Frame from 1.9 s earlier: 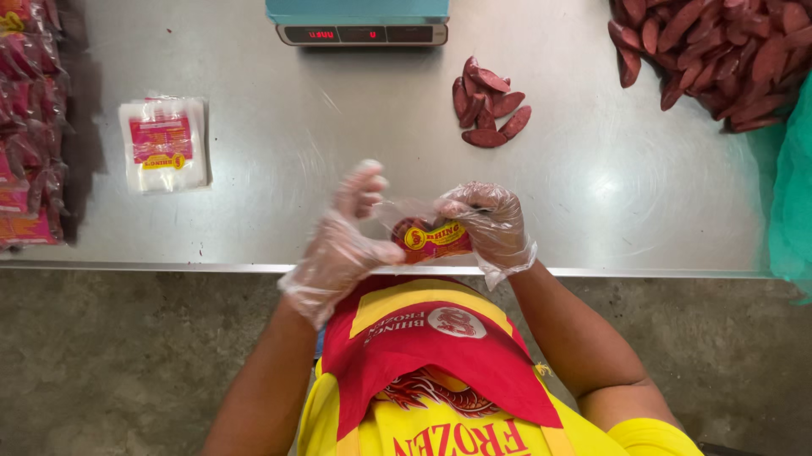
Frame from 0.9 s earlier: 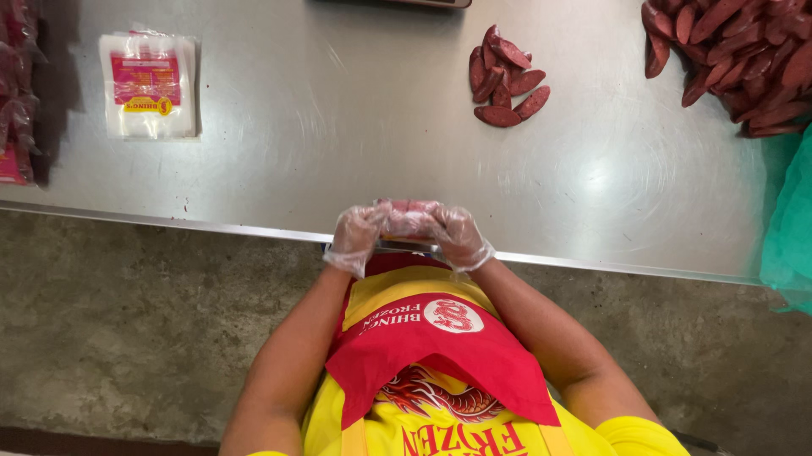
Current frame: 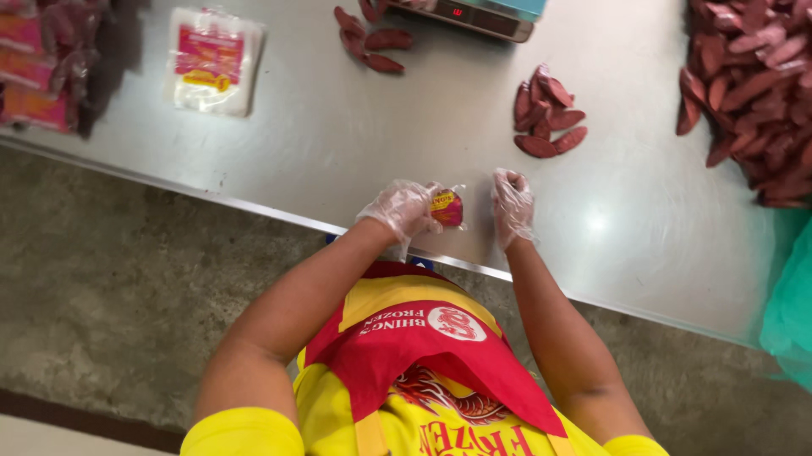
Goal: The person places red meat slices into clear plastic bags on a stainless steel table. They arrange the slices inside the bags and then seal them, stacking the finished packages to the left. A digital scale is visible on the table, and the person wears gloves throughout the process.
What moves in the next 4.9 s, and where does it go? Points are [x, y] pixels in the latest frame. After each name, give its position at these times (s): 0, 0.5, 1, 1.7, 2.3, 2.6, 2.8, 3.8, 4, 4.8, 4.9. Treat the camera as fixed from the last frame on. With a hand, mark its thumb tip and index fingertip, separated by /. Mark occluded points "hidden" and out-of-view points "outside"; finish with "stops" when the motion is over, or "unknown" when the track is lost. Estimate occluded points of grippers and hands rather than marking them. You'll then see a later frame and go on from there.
filled pink-labelled bag of meat slices: [439, 206] [305, 121] outside outside outside stops
clear plastic bag with pink label: hidden hidden hidden hidden hidden hidden hidden [190, 85] [191, 73] [228, 85] [242, 75]
bunch of red meat slices: [372, 37] [372, 37] [372, 37] [372, 37] [372, 37] [380, 60] [358, 111] [316, 115] stops
left hand: [436, 229]/[434, 192] [324, 146]/[317, 146] outside outside [345, 7]/outside [378, 63]/[367, 53] [362, 114]/[358, 107] [186, 44]/[182, 53] [192, 44]/[195, 51] [255, 41]/[247, 38] [268, 15]/outside
right hand: [499, 173]/[498, 177] [492, 199]/[494, 196] [532, 146]/[535, 152] [507, 140]/[516, 146] [422, 54]/[444, 40] [373, 67]/[384, 38] [354, 117]/[363, 84] [244, 93]/[251, 54] [203, 72]/[217, 37] [274, 82]/[278, 82] [292, 83]/[295, 88]

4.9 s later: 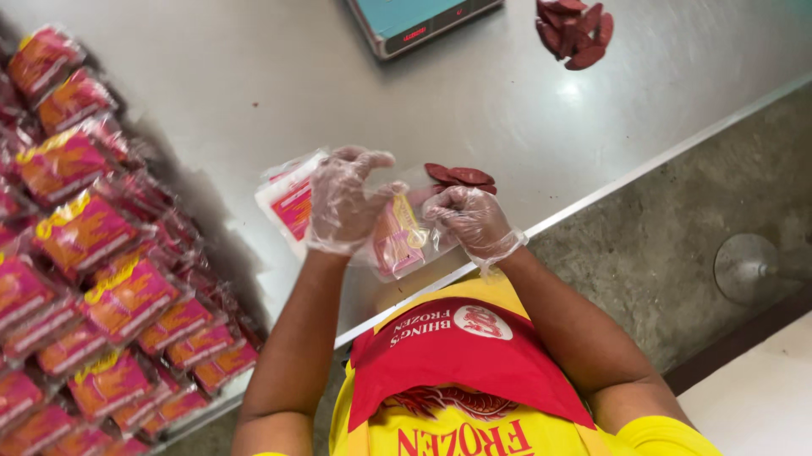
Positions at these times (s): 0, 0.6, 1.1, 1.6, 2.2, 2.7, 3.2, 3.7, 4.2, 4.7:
clear plastic bag with pink label: [401, 236] [461, 197] [472, 181] [533, 147] [536, 182] [535, 186] [535, 181] [518, 190] [516, 186] [526, 183]
red meat slice: hidden hidden hidden hidden hidden hidden hidden [493, 197] [502, 224] [502, 222]
left hand: [404, 183]/[387, 158] [443, 214]/[460, 198] [439, 197]/[443, 189] [443, 208]/[440, 202] [485, 233]/[480, 229] [499, 234]/[488, 233] [501, 197]/[494, 189] [496, 204]/[499, 204] [498, 238]/[498, 232] [501, 213]/[503, 216]
right hand: [430, 211]/[429, 212] [468, 212]/[470, 203] [495, 208]/[483, 198] [552, 147]/[537, 143] [514, 198]/[522, 195] [515, 216]/[510, 191] [520, 205]/[512, 186] [509, 209]/[514, 187] [511, 206]/[510, 181] [514, 210]/[514, 188]

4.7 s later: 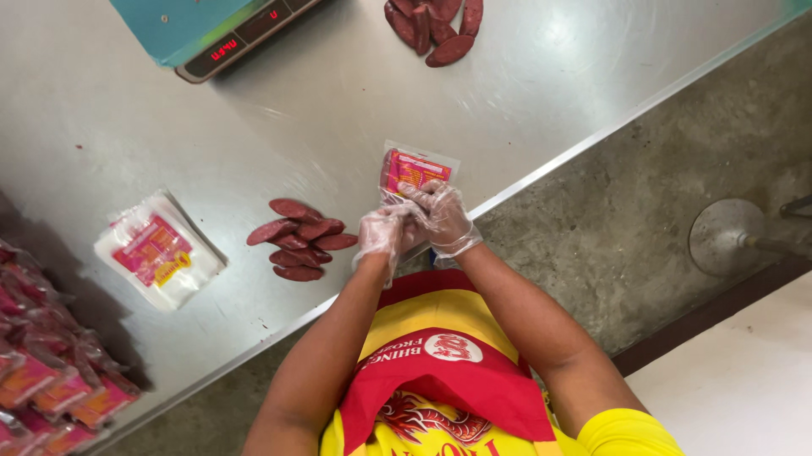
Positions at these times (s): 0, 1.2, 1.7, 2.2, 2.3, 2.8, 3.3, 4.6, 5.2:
clear plastic bag with pink label: [417, 177] [417, 189] [406, 188] [384, 198] [380, 198] [383, 204] [385, 200] [399, 188] [408, 178]
red meat slice: hidden [411, 235] [401, 217] hidden hidden hidden hidden hidden hidden
red meat slice: hidden hidden [303, 238] [287, 241] [284, 245] [346, 259] [378, 254] hidden hidden
red meat slice: [335, 241] [335, 241] [335, 241] [335, 241] [335, 241] [335, 241] [335, 241] [335, 241] [340, 224]
left hand: [405, 209]/[410, 211] [409, 251]/[408, 228] [405, 229]/[406, 225] [293, 241]/[286, 227] [292, 247]/[281, 233] [354, 261]/[349, 244] [384, 266]/[375, 253] [403, 226]/[409, 218] [348, 234]/[341, 226]
right hand: [411, 210]/[404, 187] [425, 213]/[416, 185] [415, 239]/[392, 223] [417, 213]/[403, 209] [412, 195]/[400, 197] [404, 201]/[392, 202] [404, 205]/[386, 197] [372, 207]/[353, 194] [408, 221]/[394, 194]

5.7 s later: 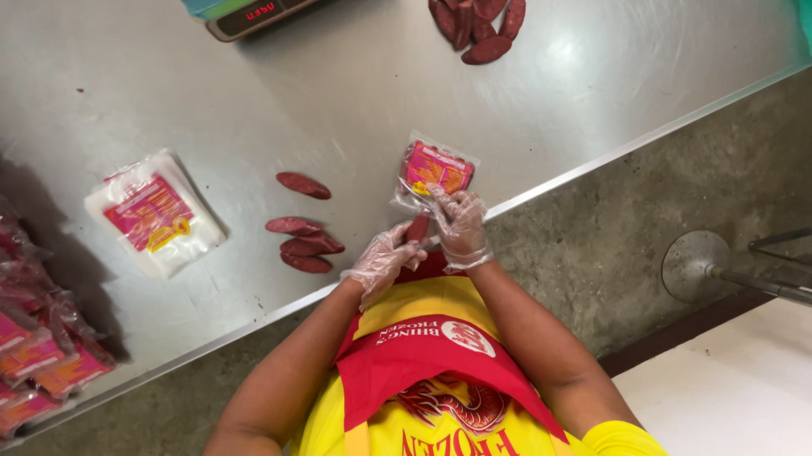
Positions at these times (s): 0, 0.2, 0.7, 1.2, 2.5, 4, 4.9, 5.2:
red meat slice: [416, 229] [415, 212] hidden hidden hidden hidden hidden hidden
red meat slice: [293, 227] [293, 227] [293, 227] [304, 219] [371, 239] hidden hidden hidden
red meat slice: hidden hidden hidden hidden [326, 256] [337, 211] [413, 220] hidden
left hand: [416, 248]/[426, 230] [422, 226]/[429, 210] [364, 228]/[362, 222] [284, 228]/[285, 213] [310, 251]/[321, 249] [354, 226]/[327, 203] [428, 215]/[424, 221] [318, 264]/[322, 241]
right hand: [434, 209]/[430, 190] [425, 218]/[423, 195] [425, 213]/[421, 191] [430, 208]/[422, 185] [359, 248]/[358, 227] [423, 215]/[419, 184] [424, 211]/[419, 189] [427, 209]/[424, 178]

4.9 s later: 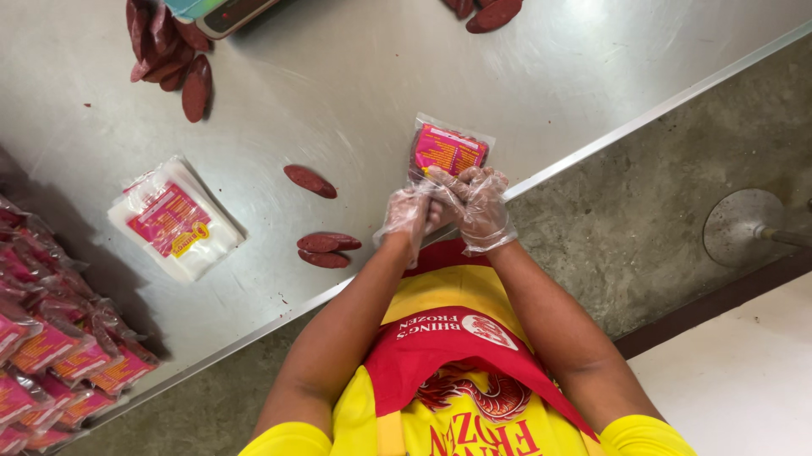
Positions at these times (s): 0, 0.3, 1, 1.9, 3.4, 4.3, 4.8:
red meat slice: [329, 242] [339, 245] [391, 231] [431, 215] hidden hidden hidden
red meat slice: [325, 258] [325, 258] [325, 258] [325, 258] [419, 220] [430, 200] hidden
left hand: [445, 197]/[442, 203] [336, 255]/[338, 232] [385, 251]/[383, 227] [424, 221]/[433, 214] [412, 231]/[415, 221] [435, 190]/[440, 192] [439, 194]/[445, 197]
right hand: [441, 194]/[434, 171] [444, 191]/[439, 159] [453, 213]/[452, 188] [447, 210]/[447, 186] [448, 206]/[444, 185] [442, 210]/[437, 190] [450, 204]/[444, 186]

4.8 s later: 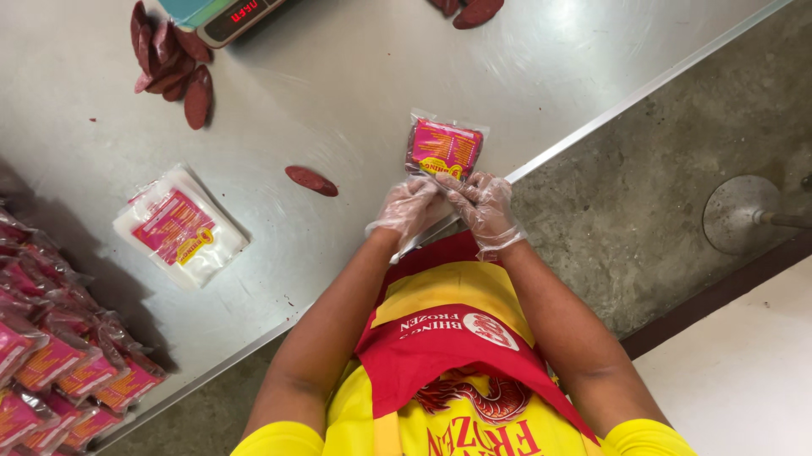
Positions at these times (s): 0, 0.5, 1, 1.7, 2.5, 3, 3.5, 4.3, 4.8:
clear plastic bag with pink label: [444, 151] [444, 144] [437, 151] [440, 158] [458, 153] [464, 168] [534, 193] [574, 239] [497, 157]
red meat slice: [311, 180] [310, 182] [409, 218] hidden hidden hidden hidden hidden hidden
left hand: [437, 187]/[443, 190] [292, 195]/[309, 171] [404, 228]/[407, 219] [411, 185]/[408, 186] [435, 153]/[443, 135] [466, 181]/[458, 186] [521, 229]/[510, 207] [588, 213]/[590, 213] [478, 121]/[489, 132]
right hand: [448, 195]/[440, 177] [439, 190]/[441, 164] [426, 191]/[414, 175] [432, 202]/[419, 181] [481, 164]/[480, 132] [501, 142]/[507, 109] [563, 161]/[513, 150] [572, 204]/[540, 195] [509, 132]/[510, 129]

